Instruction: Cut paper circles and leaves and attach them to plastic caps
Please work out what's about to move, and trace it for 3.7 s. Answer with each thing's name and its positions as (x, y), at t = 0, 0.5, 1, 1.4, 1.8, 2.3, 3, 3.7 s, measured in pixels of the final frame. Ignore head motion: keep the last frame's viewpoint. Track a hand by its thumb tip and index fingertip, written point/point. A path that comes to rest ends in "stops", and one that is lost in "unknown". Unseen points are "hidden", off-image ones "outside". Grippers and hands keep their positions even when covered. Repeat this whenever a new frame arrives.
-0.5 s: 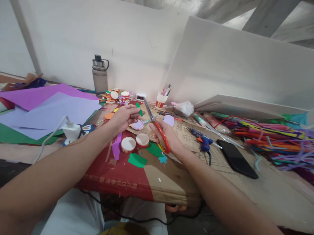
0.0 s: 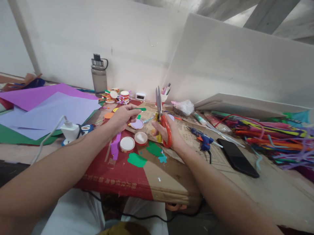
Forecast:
red-handled scissors: (162, 118) (165, 116) (157, 120) (155, 126) (155, 126) (155, 126) (153, 126) (159, 126)
small green paper cutout: (141, 112) (149, 118) (139, 106) (138, 107) (139, 106) (138, 107) (138, 107) (139, 111)
left hand: (143, 112)/(139, 112) (151, 120)/(147, 121) (140, 105)/(136, 107) (138, 105)/(136, 106) (137, 105)/(136, 106) (137, 105)/(137, 106) (138, 105)/(137, 107) (138, 109)/(136, 108)
right hand: (150, 120)/(155, 119) (150, 121)/(157, 116) (149, 121)/(151, 120) (146, 127)/(152, 130) (146, 127)/(150, 130) (145, 127)/(153, 131) (144, 128)/(151, 133) (152, 125)/(155, 129)

